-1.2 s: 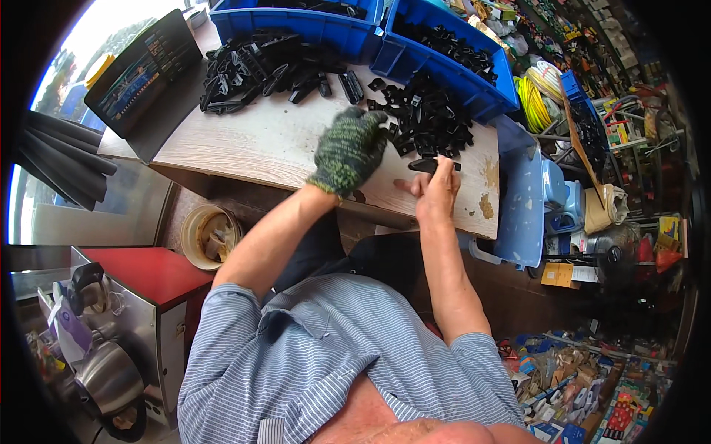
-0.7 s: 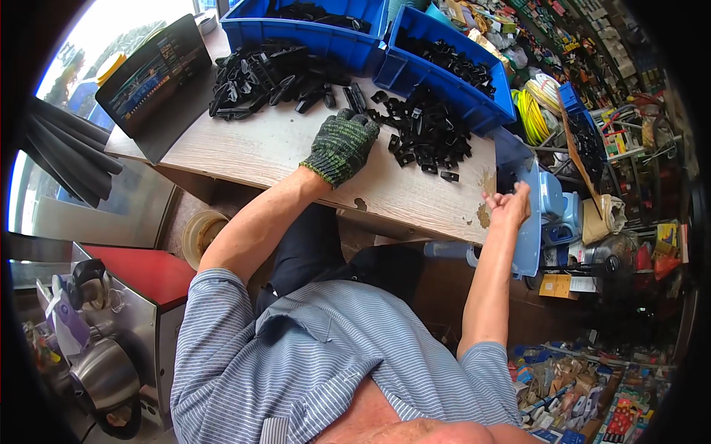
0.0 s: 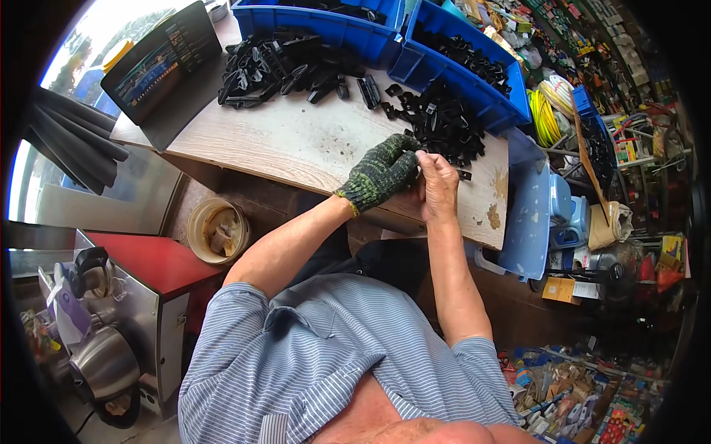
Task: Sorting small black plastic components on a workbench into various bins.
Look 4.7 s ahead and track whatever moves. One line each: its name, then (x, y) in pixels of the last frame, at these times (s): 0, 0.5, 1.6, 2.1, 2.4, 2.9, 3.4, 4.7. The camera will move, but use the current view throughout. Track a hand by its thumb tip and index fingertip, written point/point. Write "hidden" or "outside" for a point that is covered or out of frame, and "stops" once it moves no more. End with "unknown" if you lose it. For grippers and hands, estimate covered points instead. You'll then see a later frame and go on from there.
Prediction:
oblong black plastic housing: (369, 91) (369, 91) (376, 88) (384, 82) stops
small black plastic clip: (420, 150) (420, 154) (431, 155) (432, 154) (433, 154) (434, 155) (439, 157) hidden
left hand: (414, 158)/(417, 152) (412, 146)/(413, 140) (367, 123)/(377, 101) (366, 95)/(369, 83) (364, 91)/(368, 81) (359, 105)/(378, 97) (373, 110)/(373, 98) (427, 178)/(427, 157)
right hand: (420, 153)/(414, 157) (420, 155)/(413, 164) (432, 152)/(425, 169) (433, 152)/(426, 168) (433, 152)/(426, 169) (433, 153)/(426, 168) (440, 155)/(429, 172) (440, 163)/(434, 179)

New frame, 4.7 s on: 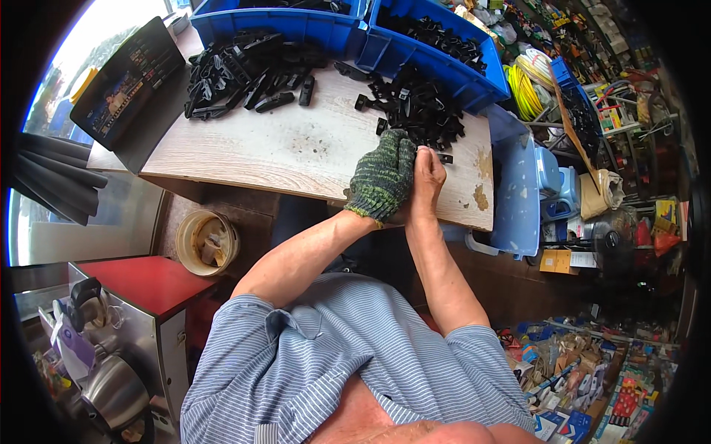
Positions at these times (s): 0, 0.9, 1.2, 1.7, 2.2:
small black plastic clip: (363, 102) (367, 93) (412, 124) (417, 151) (428, 149)
left hand: (407, 166)/(405, 144) (360, 103)/(366, 92) (410, 138)/(409, 114) (415, 166)/(418, 140) (401, 143)/(404, 126)
right hand: (420, 149)/(415, 165) (528, 174)/(517, 174) (427, 140)/(412, 150) (426, 144)/(411, 155) (428, 147)/(412, 163)

